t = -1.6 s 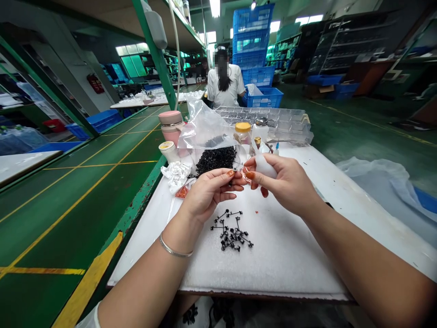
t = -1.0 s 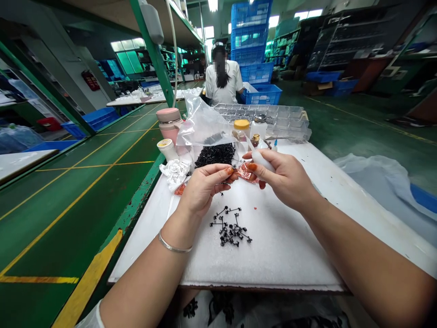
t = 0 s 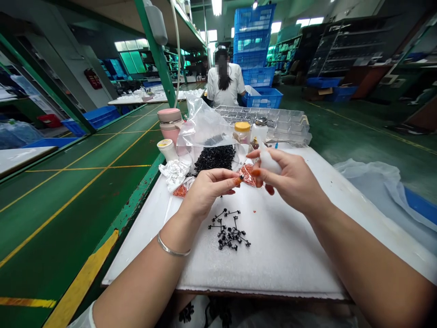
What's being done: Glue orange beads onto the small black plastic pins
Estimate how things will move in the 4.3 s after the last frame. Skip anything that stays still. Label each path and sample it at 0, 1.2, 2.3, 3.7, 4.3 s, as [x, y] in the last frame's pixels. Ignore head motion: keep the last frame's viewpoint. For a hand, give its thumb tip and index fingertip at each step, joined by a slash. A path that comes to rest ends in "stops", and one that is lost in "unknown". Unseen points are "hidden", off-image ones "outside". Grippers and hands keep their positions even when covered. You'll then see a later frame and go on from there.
white glue bottle: [269, 162] [293, 149] [284, 148] hidden [204, 212]
small black plastic pin: [241, 179] [241, 176] [238, 176] [170, 170] [170, 220]
left hand: [242, 179]/[242, 178] [243, 178]/[241, 177] [240, 177]/[239, 175] [167, 172]/[171, 170] [170, 227]/[173, 223]
right hand: [250, 167]/[247, 161] [292, 143]/[288, 150] [282, 142]/[282, 143] unknown

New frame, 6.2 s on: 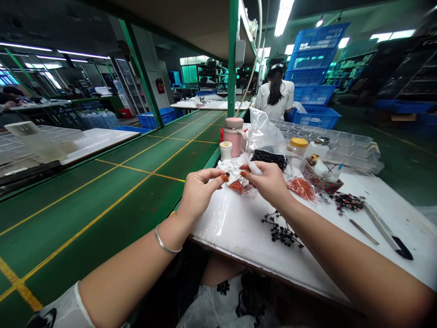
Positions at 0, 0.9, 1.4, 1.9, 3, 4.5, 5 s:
white glue bottle: [255, 169] [253, 173] [257, 181] [279, 174] [258, 186] [267, 186] [269, 187]
small black plastic pin: [227, 174] [226, 184] [235, 190] [242, 189] hidden [241, 190] [241, 189]
crumpled white cloth: [232, 169] [231, 209] [231, 204] [250, 198] [233, 218] [239, 207] [251, 216]
left hand: [230, 178]/[229, 175] [231, 184]/[233, 182] [237, 189]/[241, 191] [242, 191]/[244, 190] [243, 197]/[249, 201] [241, 192]/[242, 191] [242, 191]/[242, 192]
right hand: [242, 173]/[240, 172] [237, 175]/[238, 179] [240, 184]/[239, 184] [259, 173]/[258, 173] [249, 186]/[243, 186] [249, 189]/[244, 189] [251, 186]/[247, 190]

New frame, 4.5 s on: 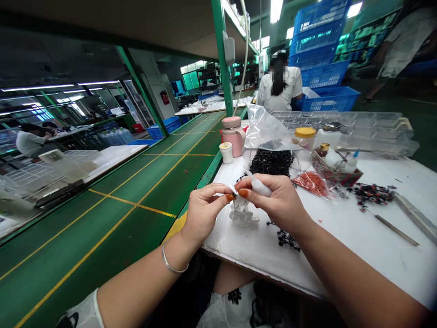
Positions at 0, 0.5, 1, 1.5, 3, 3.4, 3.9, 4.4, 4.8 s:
white glue bottle: [261, 188] [263, 189] [260, 189] [258, 193] [256, 194] [255, 192] [251, 200] [257, 195] [259, 195]
crumpled white cloth: [242, 210] [255, 218] [254, 226] [252, 229] [230, 219] stops

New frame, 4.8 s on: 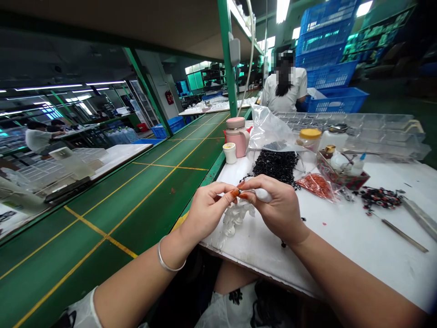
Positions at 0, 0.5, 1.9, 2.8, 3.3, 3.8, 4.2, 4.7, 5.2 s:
white glue bottle: [262, 195] [259, 198] [258, 194] [258, 199] [261, 198] stops
left hand: [240, 192]/[243, 199] [239, 193]/[242, 201] [235, 190]/[237, 199] [236, 194]/[241, 198] [237, 192]/[241, 197] [239, 194]/[239, 195] [240, 195]/[238, 197] [244, 201]/[241, 199] [241, 195]/[240, 198]

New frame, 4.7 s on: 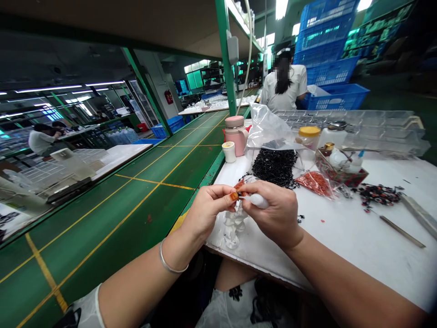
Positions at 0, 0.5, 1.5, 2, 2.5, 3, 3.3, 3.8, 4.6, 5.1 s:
white glue bottle: [257, 200] [259, 199] [257, 210] [258, 211] [259, 211] [260, 209] [262, 201] [263, 191] stops
left hand: [242, 199]/[240, 198] [239, 194]/[239, 196] [237, 194]/[235, 197] [237, 194]/[235, 196] [237, 195]/[237, 194] [236, 194]/[238, 194] [236, 192]/[240, 195] [237, 193]/[239, 193] [236, 189]/[237, 204] [238, 190]/[234, 210]

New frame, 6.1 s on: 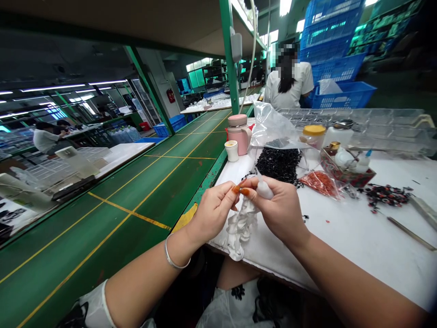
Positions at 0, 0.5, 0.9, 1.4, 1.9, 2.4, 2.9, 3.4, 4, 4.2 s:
left hand: [240, 188]/[237, 206] [239, 190]/[236, 206] [237, 193]/[235, 205] [239, 196]/[238, 206] [241, 197]/[239, 206] [242, 198]/[240, 205] [239, 195]/[240, 203] stops

